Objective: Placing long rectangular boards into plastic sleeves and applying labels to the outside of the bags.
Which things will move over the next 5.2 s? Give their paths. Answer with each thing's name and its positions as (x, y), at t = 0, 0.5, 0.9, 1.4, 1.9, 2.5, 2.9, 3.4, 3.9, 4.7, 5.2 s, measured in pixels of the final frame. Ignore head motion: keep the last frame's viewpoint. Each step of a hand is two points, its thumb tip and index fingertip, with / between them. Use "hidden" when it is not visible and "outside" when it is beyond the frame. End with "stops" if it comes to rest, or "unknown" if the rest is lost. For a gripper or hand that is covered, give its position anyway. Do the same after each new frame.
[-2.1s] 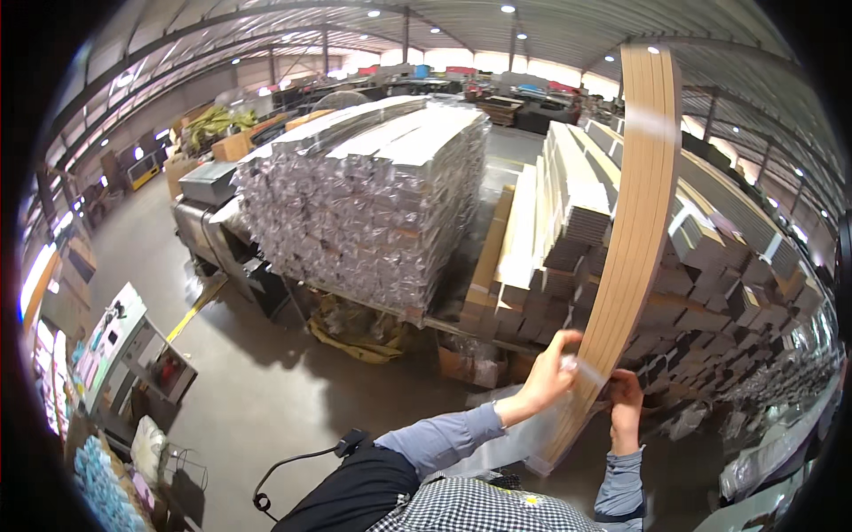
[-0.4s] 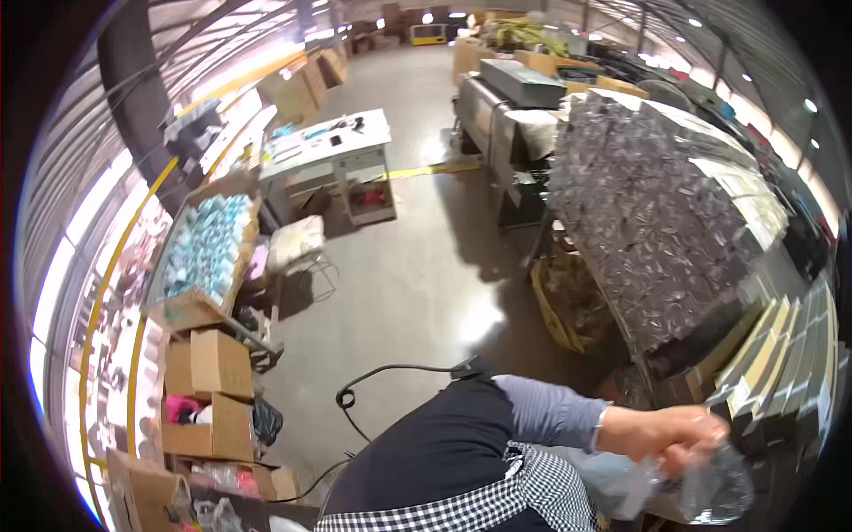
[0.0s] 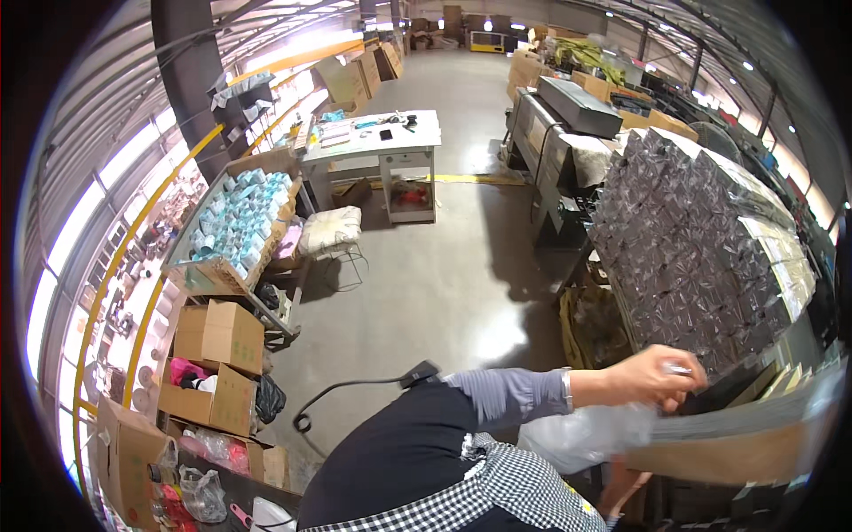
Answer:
bundle of long boards: (732, 446) (758, 339) (757, 225) (756, 216) (781, 243) stops
clear plastic sleeves: (586, 436) (559, 378) (694, 286) (711, 269) (715, 363) (697, 523) hidden hidden hidden hidden outside
left hand: (686, 382)/(693, 387) (601, 356)/(611, 341) (707, 233)/(698, 241) (732, 216)/(723, 219) (733, 301)/(738, 280) (793, 453)/(804, 446) unknown

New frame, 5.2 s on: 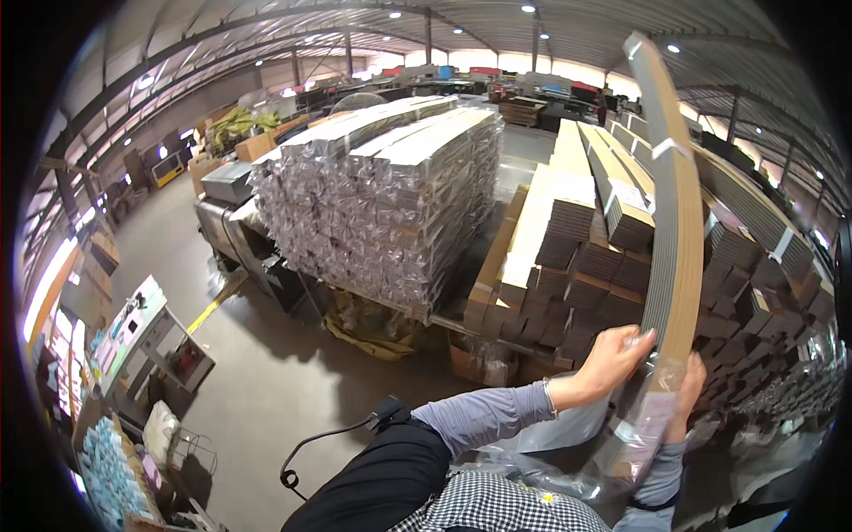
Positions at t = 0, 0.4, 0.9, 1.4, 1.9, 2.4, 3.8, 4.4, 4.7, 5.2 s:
bundle of long boards: (676, 253) (687, 297) (558, 402) (555, 312) (486, 202) (419, 146) (436, 140) stops
bundle of long boards: (572, 166) (572, 166) (572, 166) (572, 166) (572, 166) (572, 166) (572, 166) (555, 186) (574, 207) (574, 207)
clear plastic sleeves: (566, 426) (527, 445) (487, 440) (347, 347) (399, 355) (451, 255) (418, 278) (394, 306) (433, 319) (473, 353)
left hand: (647, 336)/(632, 356) (592, 394)/(605, 352) (541, 402)/(556, 369) (282, 212)/(310, 159) (423, 275)/(433, 270) (463, 183)/(453, 165) (425, 222)/(422, 196) (403, 218)/(402, 188) (447, 246)/(452, 204) (499, 282)/(495, 298)
right hand: (680, 356)/(674, 358) (645, 382)/(643, 377) (578, 400)/(582, 399) (448, 451)/(463, 428) (492, 86)/(497, 92) (445, 96)/(439, 102) (342, 84)/(358, 63) (547, 246)/(574, 227) (490, 294)/(495, 276) (549, 313)/(539, 339)

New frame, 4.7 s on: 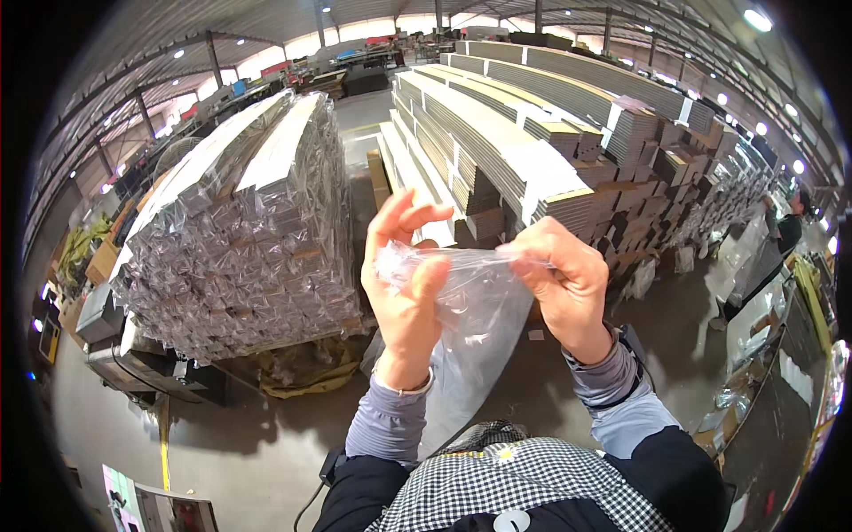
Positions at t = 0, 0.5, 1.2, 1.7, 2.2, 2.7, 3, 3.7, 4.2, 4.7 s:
bundle of long boards: (499, 146) (499, 146) (499, 146) (499, 146) (518, 201) (438, 140) (459, 269) (467, 381) (376, 293) (364, 152)
clear plastic sleeves: (473, 332) (531, 337) (549, 316) (487, 311) (502, 352) (469, 402) (474, 404) (444, 425) (306, 354) (364, 348)
left hand: (444, 245)/(408, 192) (505, 252)/(499, 271) (521, 287)/(518, 254) (494, 212)/(494, 214) (482, 214)/(486, 229) (474, 334)/(469, 316) (455, 351)/(448, 326) (455, 392)/(446, 395) (201, 285)/(212, 251) (350, 195)/(332, 173)
right hand: (509, 270)/(508, 250) (589, 257)/(577, 284) (608, 276)/(606, 276) (561, 179)/(555, 183) (571, 202)/(572, 223) (514, 329)/(511, 319) (499, 323)/(494, 316) (483, 362)/(483, 353) (443, 415)/(441, 375) (332, 66)/(329, 78)

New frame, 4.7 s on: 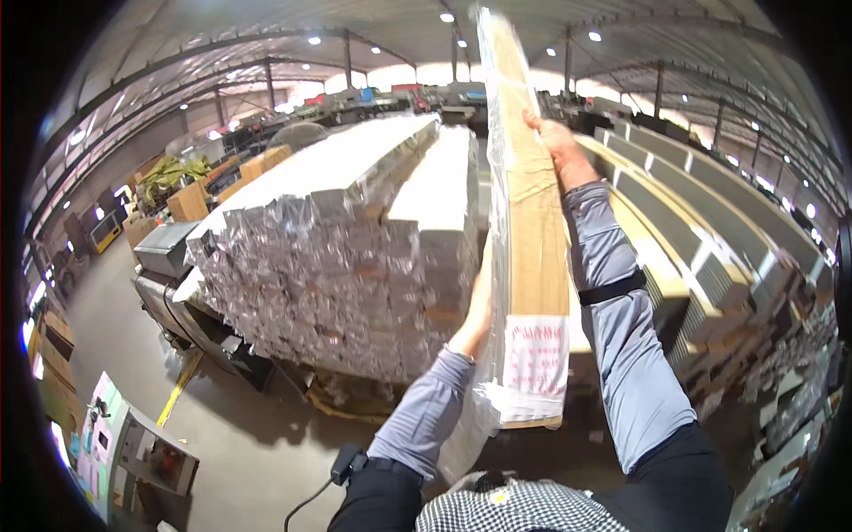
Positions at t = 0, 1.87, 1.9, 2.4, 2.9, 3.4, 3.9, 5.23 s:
bundle of long boards: (530, 226) (459, 179) stops
bundle of long boards: hidden (650, 260) (652, 266) (659, 301) (659, 301) (659, 301) (659, 301) (604, 398)
clear plastic sleeves: (466, 432) (582, 471) (589, 467) (660, 477) (678, 478) (633, 464) (618, 450) (557, 508)
left hand: (503, 268)/(490, 237) (550, 375)/(535, 330) (558, 375)/(543, 329) (648, 426)/(649, 417) (678, 435)/(660, 452) (633, 428)/(647, 418) (641, 383)/(638, 387) (564, 456)/(567, 429)
right hand: (519, 117)/(510, 128) (677, 360)/(684, 336) (676, 380)/(685, 352) (696, 446)/(699, 442) (730, 437)/(715, 451) (683, 427)/(687, 427) (685, 355)/(680, 356) (611, 433)/(608, 428)

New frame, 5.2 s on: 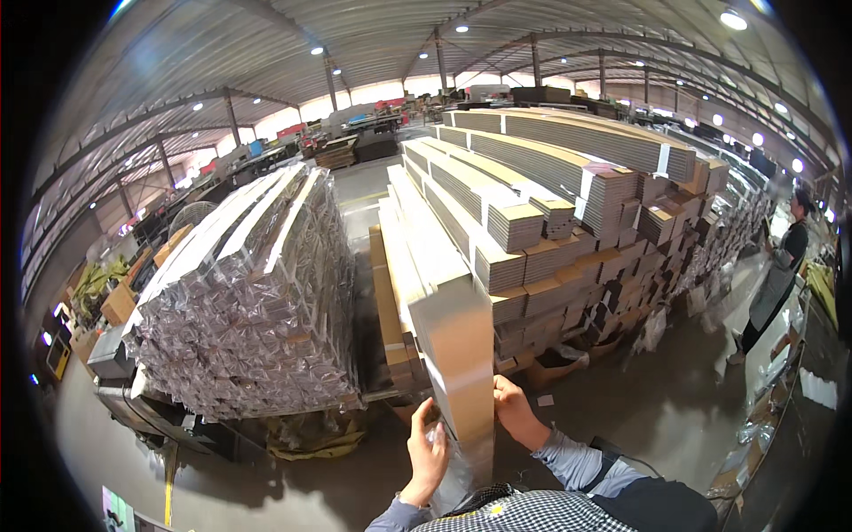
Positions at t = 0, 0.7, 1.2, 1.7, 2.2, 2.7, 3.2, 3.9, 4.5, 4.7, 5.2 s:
bundle of long boards: (459, 366) (445, 430) (354, 254) (324, 227) (291, 214) (267, 212) stops
bundle of long boards: hidden hidden hidden hidden (437, 218) (437, 218) (441, 242) (446, 280) (446, 280) (446, 280) (450, 273)
clear plastic sleeves: (453, 476) (418, 497) (283, 466) (262, 447) (257, 405) (269, 440) (307, 463) (442, 440) (469, 407) (463, 422) (438, 439)
left hand: (441, 428)/(430, 402) (425, 442)/(425, 454) (200, 384)/(203, 358) (206, 420)/(205, 413) (218, 383)/(216, 380) (231, 416)/(222, 398) (260, 398)/(255, 376) (427, 388)/(445, 395) (460, 365)/(460, 369) (457, 362)/(459, 365) (469, 348)/(466, 345)
right hand: (481, 396)/(479, 392) (461, 460)/(470, 425) (394, 443)/(397, 410) (300, 163)/(299, 173) (296, 191)/(300, 195) (406, 245)/(421, 225) (464, 309)/(469, 284) (503, 408)/(501, 420) (518, 342)/(521, 345) (514, 331)/(511, 334) (526, 319)/(521, 320)

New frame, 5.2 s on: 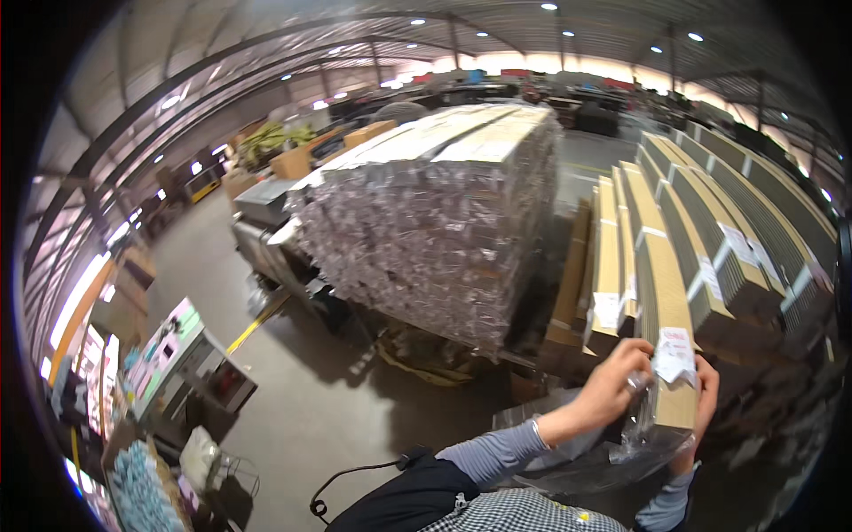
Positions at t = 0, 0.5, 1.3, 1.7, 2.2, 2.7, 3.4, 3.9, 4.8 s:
bundle of long boards: (662, 293) (655, 314) (660, 266) (574, 416) (539, 419) (548, 262) (537, 289) (525, 291) (525, 291)
clear plastic sleeves: (559, 439) (568, 439) (534, 468) (506, 448) (484, 449) (433, 392) (433, 340) (442, 378) (460, 433)
left hand: (643, 374)/(642, 370) (635, 364)/(634, 359) (570, 430)/(579, 404) (543, 419)/(556, 393) (513, 415)/(504, 418) (394, 320)/(401, 292) (397, 296)/(395, 291) (428, 331)/(432, 320) (464, 368)/(467, 359)
right hand: (695, 374)/(690, 373) (691, 375)/(687, 384) (612, 437)/(612, 431) (588, 415)/(585, 412) (524, 447)/(553, 423) (514, 354)/(546, 336) (522, 331)/(527, 326) (622, 298)/(640, 278) (628, 327)/(644, 301)

